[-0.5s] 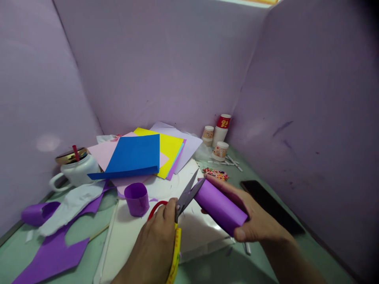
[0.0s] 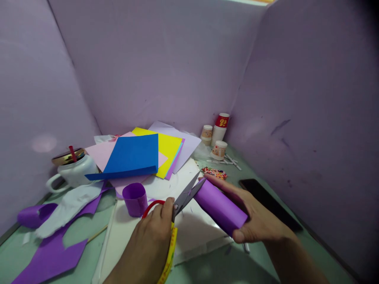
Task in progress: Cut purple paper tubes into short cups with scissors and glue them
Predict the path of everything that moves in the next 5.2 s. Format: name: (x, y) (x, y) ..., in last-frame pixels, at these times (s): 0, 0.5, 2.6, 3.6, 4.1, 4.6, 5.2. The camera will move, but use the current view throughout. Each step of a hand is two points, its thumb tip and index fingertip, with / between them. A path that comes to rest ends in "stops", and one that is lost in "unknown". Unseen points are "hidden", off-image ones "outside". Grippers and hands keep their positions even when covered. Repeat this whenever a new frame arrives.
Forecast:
scissors with yellow and red handles: (174, 212) (174, 213) hidden hidden (173, 210) (173, 211) (163, 207)
long purple paper tube: (220, 207) (221, 207) (214, 206) (214, 202) (212, 207) (212, 206) (205, 231)
left hand: (160, 227)/(174, 202) (163, 228)/(177, 211) unknown
right hand: (230, 244)/(204, 177) (230, 246)/(206, 176) (223, 228)/(200, 179) (225, 219)/(202, 177) (217, 233)/(199, 178) (216, 232)/(198, 177) outside/(188, 198)

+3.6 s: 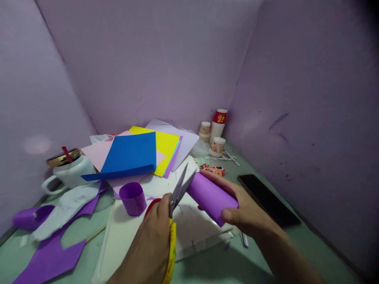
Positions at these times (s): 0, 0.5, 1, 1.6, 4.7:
scissors with yellow and red handles: hidden (171, 208) (172, 209) (160, 206) hidden
long purple paper tube: (212, 199) (210, 204) (210, 203) (203, 228) (212, 207)
right hand: (223, 216)/(200, 174) (214, 231)/(197, 175) (214, 229)/(196, 175) outside/(186, 196) (219, 241)/(200, 173)

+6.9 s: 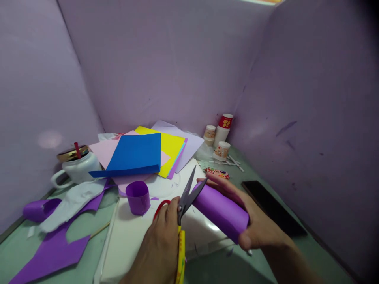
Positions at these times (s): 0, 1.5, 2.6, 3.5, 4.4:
scissors with yellow and red handles: (179, 212) (177, 212) (176, 214) (164, 208) (164, 204)
long purple paper tube: (221, 212) (217, 214) (220, 211) (213, 231) (207, 216)
left hand: (172, 222)/(180, 198) (165, 228)/(176, 198) (162, 230)/(175, 204) (181, 199)/(177, 206) (177, 198)/(173, 197)
right hand: (246, 252)/(208, 177) (225, 261)/(207, 179) (225, 260)/(212, 174) outside/(202, 192) (231, 245)/(195, 192)

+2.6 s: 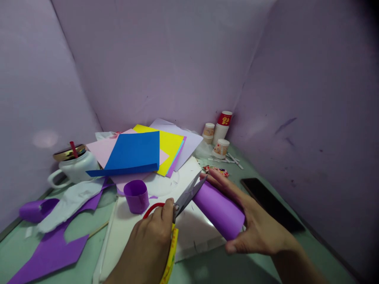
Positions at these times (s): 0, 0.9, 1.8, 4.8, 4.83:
scissors with yellow and red handles: (175, 212) (163, 207) (162, 202) (173, 207) (173, 207)
long purple paper tube: (219, 210) (212, 229) (206, 215) (214, 204) (214, 204)
left hand: (161, 229)/(174, 203) (179, 198)/(175, 205) (176, 197)/(172, 196) (162, 220)/(171, 194) (162, 220)/(171, 194)
right hand: (224, 259)/(211, 172) outside/(201, 191) (230, 244)/(194, 190) (215, 233)/(202, 176) (216, 233)/(202, 176)

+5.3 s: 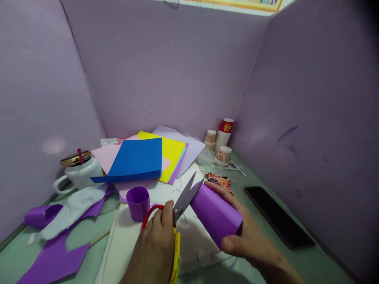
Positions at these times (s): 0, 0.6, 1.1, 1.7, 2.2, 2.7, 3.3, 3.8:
scissors with yellow and red handles: (175, 215) (170, 213) (168, 213) (163, 209) (161, 213) (163, 215) (169, 216) (163, 209)
long purple paper tube: (216, 215) (215, 213) (215, 206) (203, 229) (205, 201) (199, 222) (223, 200) (201, 229)
left hand: (163, 229)/(173, 202) (169, 219)/(176, 208) (178, 213)/(176, 208) (178, 205)/(175, 202) (177, 203)/(171, 206) (177, 208)/(176, 208) (183, 213)/(178, 211) (180, 208)/(176, 206)
right hand: (218, 243)/(204, 185) (223, 240)/(203, 185) (238, 203)/(207, 186) outside/(192, 197) (207, 206)/(206, 185) (205, 274)/(198, 194) (222, 207)/(231, 186) (239, 270)/(210, 197)

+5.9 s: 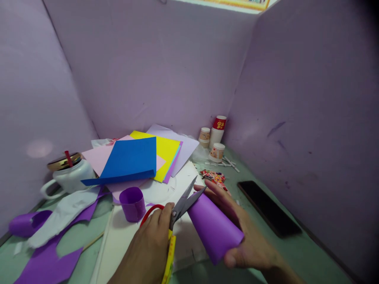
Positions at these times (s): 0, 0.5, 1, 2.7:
long purple paper tube: (214, 226) (213, 227) (214, 227) (216, 217)
left hand: (162, 231)/(173, 203) (158, 227)/(170, 203) (169, 224)/(176, 212) (169, 231)/(175, 201)
right hand: (231, 274)/(207, 184) (230, 275)/(206, 184) (225, 277)/(207, 183) (237, 262)/(207, 182)

